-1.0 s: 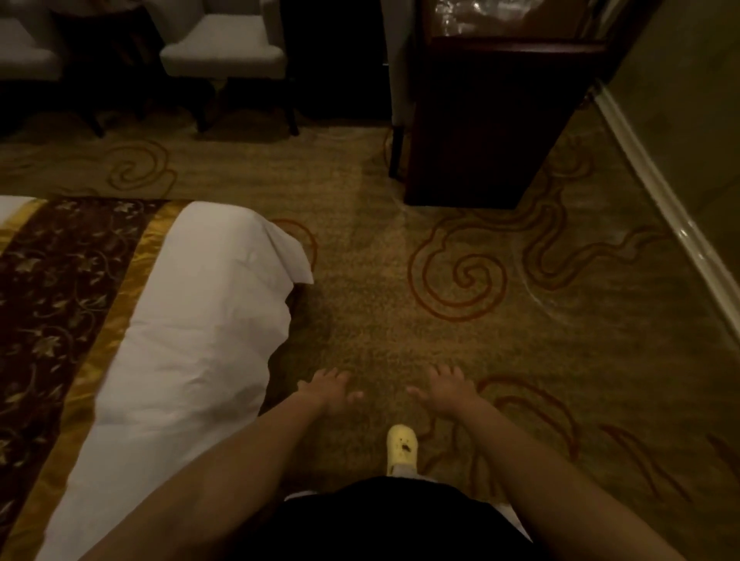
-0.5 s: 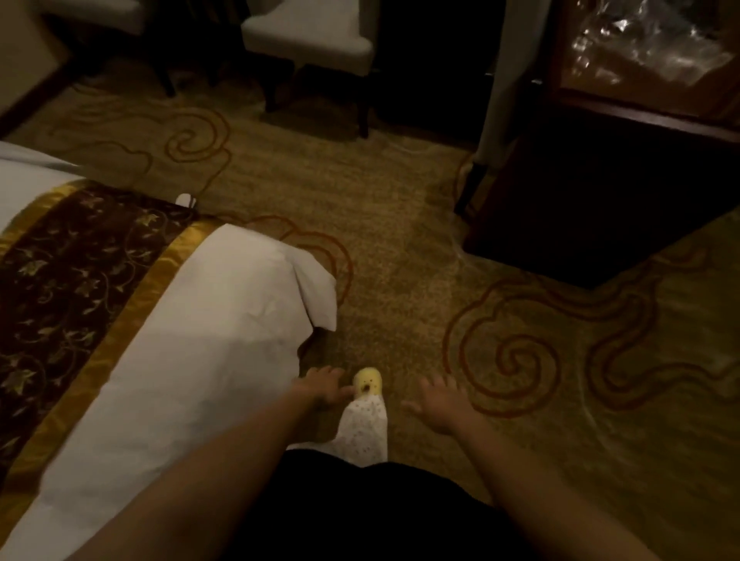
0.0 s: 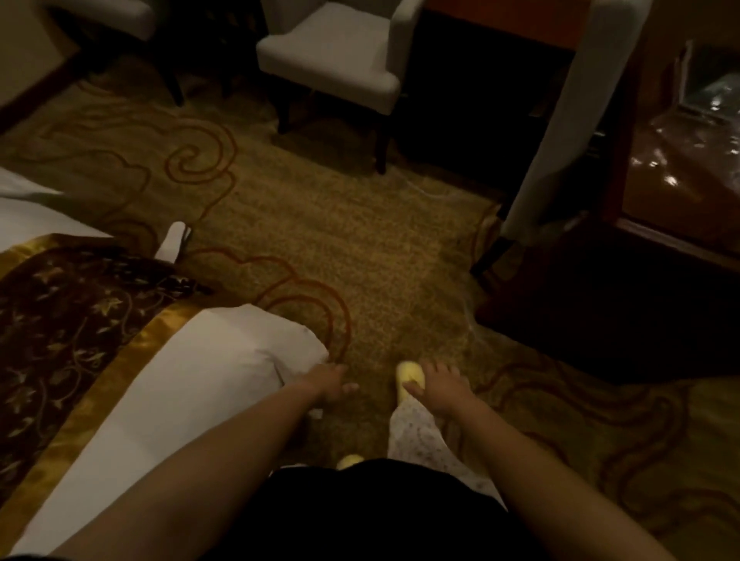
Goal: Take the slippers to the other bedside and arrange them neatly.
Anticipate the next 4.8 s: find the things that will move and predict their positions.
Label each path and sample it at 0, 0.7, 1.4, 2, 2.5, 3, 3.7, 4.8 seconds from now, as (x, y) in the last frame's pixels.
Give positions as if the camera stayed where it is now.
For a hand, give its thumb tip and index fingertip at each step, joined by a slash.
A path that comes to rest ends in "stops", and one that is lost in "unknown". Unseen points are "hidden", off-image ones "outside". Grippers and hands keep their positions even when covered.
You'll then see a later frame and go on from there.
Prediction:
white hotel slipper: (172, 243) (172, 243) (172, 243) (172, 243) (172, 243) (172, 243) (165, 238) (140, 222)
left hand: (358, 382)/(346, 368) (318, 218)/(308, 229) (204, 128)/(202, 144) (119, 114)/(122, 133) (94, 117)/(103, 134) (130, 157)/(134, 170) (174, 241)/(165, 254) (171, 251)/(171, 254)
right hand: (403, 380)/(420, 359) (365, 202)/(374, 197) (239, 99)/(247, 101) (131, 79)/(131, 83) (74, 82)/(72, 92) (101, 146)/(97, 157) (174, 240)/(159, 247) (178, 236)/(168, 250)

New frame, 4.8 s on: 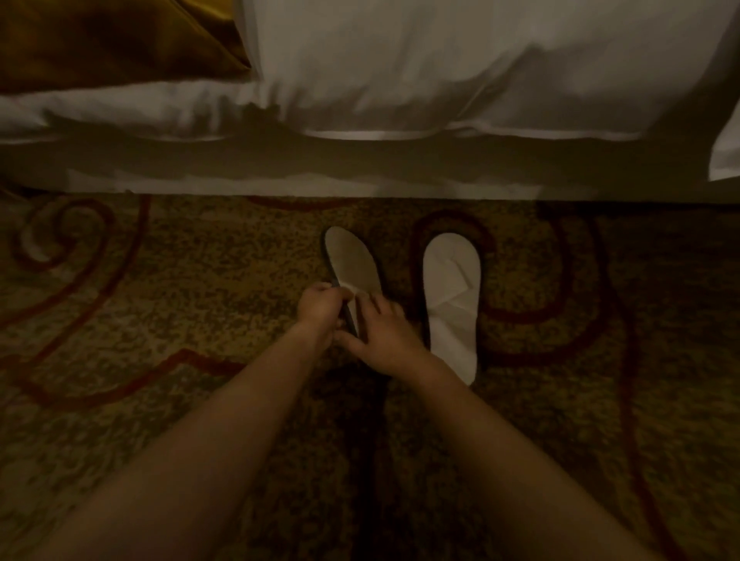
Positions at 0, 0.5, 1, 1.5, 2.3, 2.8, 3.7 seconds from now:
white hotel slipper: (452, 305) (452, 305) (452, 305) (452, 305) (426, 288) (442, 307) (456, 305)
white hotel slipper: (354, 278) (325, 312) (344, 306) (360, 314) (373, 317) stops
left hand: (347, 294)/(346, 291) (342, 292)/(356, 275) (336, 282)/(339, 278) (355, 315)/(348, 295) (415, 280)/(432, 235) (418, 283)/(420, 264) (447, 337)/(427, 301)
right hand: (334, 328)/(355, 294) (367, 299)/(353, 287) (358, 295)/(374, 292) (376, 324)/(393, 303) (427, 333)/(453, 278) (472, 289)/(489, 234) (476, 330)/(494, 312)

